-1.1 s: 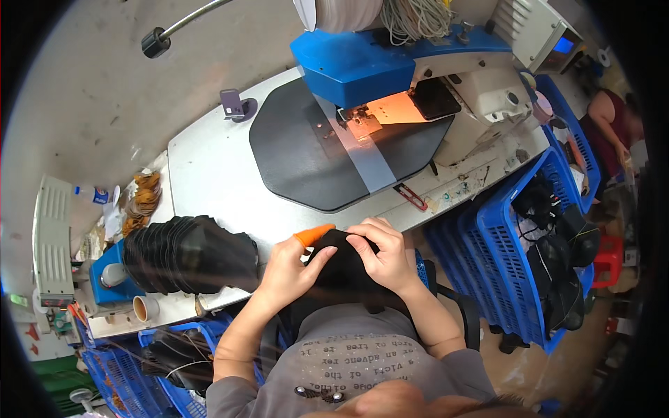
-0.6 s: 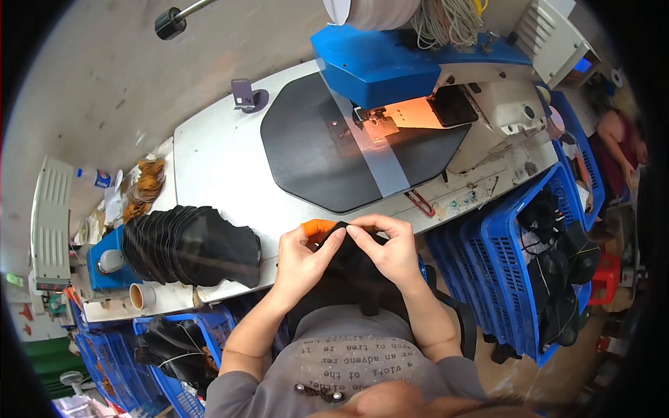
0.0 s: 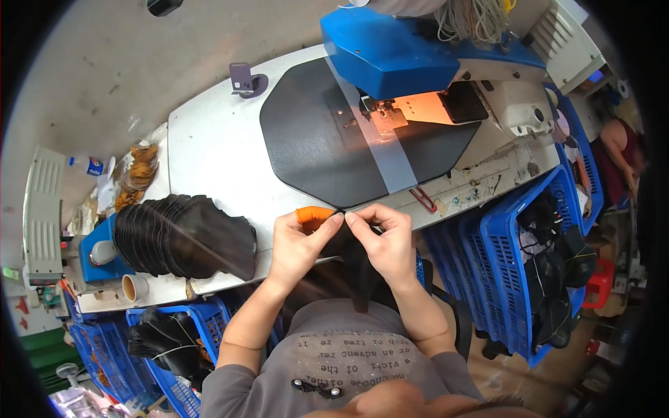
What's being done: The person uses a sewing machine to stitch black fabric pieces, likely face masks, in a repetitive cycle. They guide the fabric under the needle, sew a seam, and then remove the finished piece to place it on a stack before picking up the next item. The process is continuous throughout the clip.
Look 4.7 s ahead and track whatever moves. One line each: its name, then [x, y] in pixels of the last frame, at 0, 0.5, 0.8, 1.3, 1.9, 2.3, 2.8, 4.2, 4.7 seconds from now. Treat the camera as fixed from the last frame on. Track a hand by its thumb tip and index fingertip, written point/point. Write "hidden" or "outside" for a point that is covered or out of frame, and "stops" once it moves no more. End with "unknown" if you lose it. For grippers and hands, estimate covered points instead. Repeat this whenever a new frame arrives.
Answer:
black fabric piece: [351, 253] [349, 253] [348, 253] [349, 254] [349, 253] [350, 254] [350, 244] [237, 236] [225, 237]
left hand: [338, 216]/[338, 217] [335, 216]/[335, 218] [335, 216]/[337, 218] [333, 218]/[336, 219] [333, 217]/[338, 218] [335, 217]/[339, 218] [338, 216]/[339, 213] [273, 269]/[252, 239] [130, 237]/[115, 234]
right hand: [348, 216]/[347, 218] [345, 218]/[344, 220] [346, 216]/[344, 219] [346, 220]/[345, 221] [347, 220]/[345, 221] [348, 220]/[346, 221] [349, 228]/[352, 214] [296, 260]/[291, 238] [259, 246]/[243, 216]

